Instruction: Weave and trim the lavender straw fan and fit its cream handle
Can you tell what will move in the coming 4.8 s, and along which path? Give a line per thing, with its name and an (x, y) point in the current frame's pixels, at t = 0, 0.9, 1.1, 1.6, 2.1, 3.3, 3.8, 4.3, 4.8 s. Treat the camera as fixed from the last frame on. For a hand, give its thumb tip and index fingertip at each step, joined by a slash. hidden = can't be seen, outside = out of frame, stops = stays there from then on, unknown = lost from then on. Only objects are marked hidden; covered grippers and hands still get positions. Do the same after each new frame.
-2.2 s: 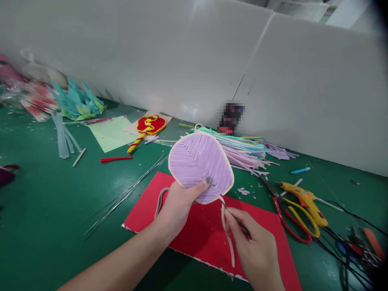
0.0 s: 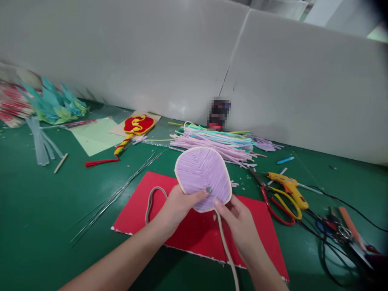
lavender woven fan with cream trim and handle: (203, 178) (208, 179) (207, 179) (209, 182) (205, 177) (184, 159) (182, 160) (184, 160) (189, 164)
left hand: (210, 191)/(208, 179) (214, 198)/(211, 183) (213, 198)/(210, 184) (212, 197)/(213, 186) (210, 196)/(208, 182) (194, 175)/(189, 162) (195, 177)/(189, 163) (196, 178)/(189, 162) (200, 180)/(194, 161)
right hand: (216, 199)/(211, 190) (219, 200)/(214, 188) (218, 200)/(214, 190) (217, 200)/(213, 191) (215, 200)/(211, 189) (214, 204)/(208, 206) (211, 211)/(207, 213) (210, 211)/(206, 209) (216, 208)/(209, 205)

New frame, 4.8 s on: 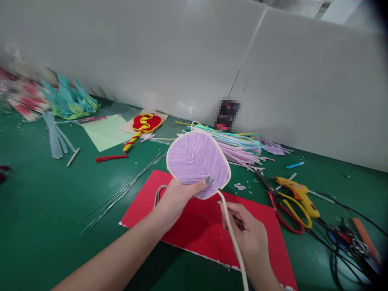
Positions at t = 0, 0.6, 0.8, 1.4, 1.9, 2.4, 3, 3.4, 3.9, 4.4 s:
right hand: (225, 211)/(217, 207) (224, 213)/(219, 217) (224, 211)/(220, 219) (229, 214)/(221, 208) (224, 211)/(218, 212) (226, 210)/(220, 210) (233, 217)/(226, 204) (235, 218)/(225, 204) (229, 212)/(223, 218) (226, 211)/(229, 229)

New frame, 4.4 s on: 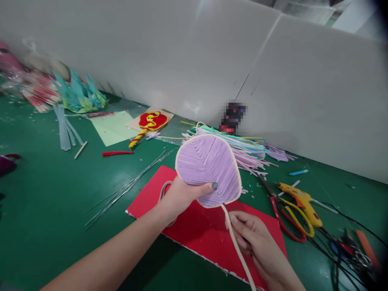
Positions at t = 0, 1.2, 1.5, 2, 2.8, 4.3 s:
right hand: (228, 213)/(230, 231) (229, 215)/(232, 230) (230, 214)/(228, 225) (237, 219)/(232, 211) (230, 213)/(228, 225) (231, 214)/(226, 222)

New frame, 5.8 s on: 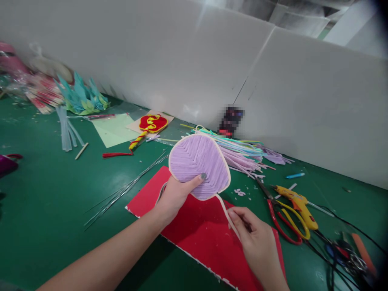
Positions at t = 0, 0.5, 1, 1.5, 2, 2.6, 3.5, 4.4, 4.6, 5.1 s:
lavender woven fan with cream trim and handle: (199, 167) (201, 167) (197, 169) (200, 169) (204, 172) (198, 169) (201, 169) (198, 170) (198, 169) (206, 173)
left hand: (203, 177)/(195, 157) (205, 178)/(196, 158) (203, 176)/(196, 161) (205, 178)/(198, 160) (209, 182)/(200, 161) (205, 178)/(197, 160) (204, 178)/(196, 158) (203, 176)/(195, 160) (203, 177)/(196, 160) (208, 184)/(203, 162)
right hand: (232, 213)/(227, 218) (227, 212)/(224, 223) (234, 214)/(229, 210) (228, 214)/(225, 220) (229, 223)/(228, 232) (236, 216)/(229, 211) (224, 215)/(223, 225) (231, 220)/(226, 215) (230, 215)/(224, 216) (224, 224)/(230, 234)

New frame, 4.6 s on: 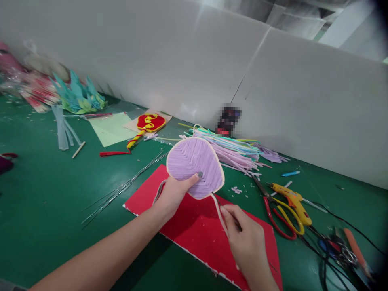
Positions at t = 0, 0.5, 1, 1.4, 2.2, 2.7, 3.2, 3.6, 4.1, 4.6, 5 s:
lavender woven fan with cream trim and handle: (195, 167) (203, 171) (199, 169) (194, 168) (200, 169) (197, 169) (196, 168) (218, 154) (204, 160) (198, 163) (197, 163)
left hand: (200, 174)/(194, 158) (205, 182)/(200, 160) (203, 178)/(197, 160) (199, 174)/(192, 162) (204, 178)/(196, 159) (203, 176)/(194, 159) (202, 177)/(194, 159) (195, 169)/(206, 165) (209, 185)/(212, 169) (195, 169)/(200, 162) (197, 170)/(199, 161)
right hand: (226, 212)/(221, 213) (220, 220)/(226, 230) (222, 211)/(225, 224) (222, 207)/(223, 210) (221, 213)/(221, 223) (227, 212)/(225, 217) (225, 213)/(222, 220) (237, 204)/(232, 207) (232, 204)/(228, 204) (227, 206)/(224, 205) (227, 206)/(224, 206)

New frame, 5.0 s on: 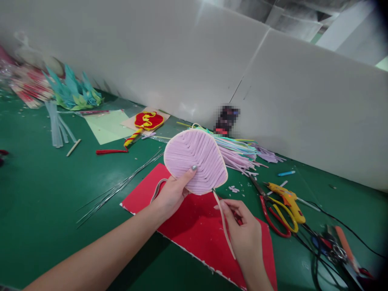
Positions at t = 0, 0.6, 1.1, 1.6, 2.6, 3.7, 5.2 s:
lavender woven fan with cream trim and handle: (196, 162) (199, 163) (243, 148) (247, 147) (209, 167) (203, 168) (212, 135)
left hand: (195, 169)/(197, 161) (205, 185)/(207, 170) (201, 179)/(205, 161) (198, 175)/(204, 160) (185, 111)/(203, 121) (187, 112)/(203, 120) (210, 130)/(212, 124)
right hand: (224, 205)/(221, 205) (226, 204)/(221, 202) (247, 198)/(238, 192) (250, 197)/(241, 192) (241, 201)/(233, 201) (235, 199)/(229, 199) (222, 199)/(208, 196)

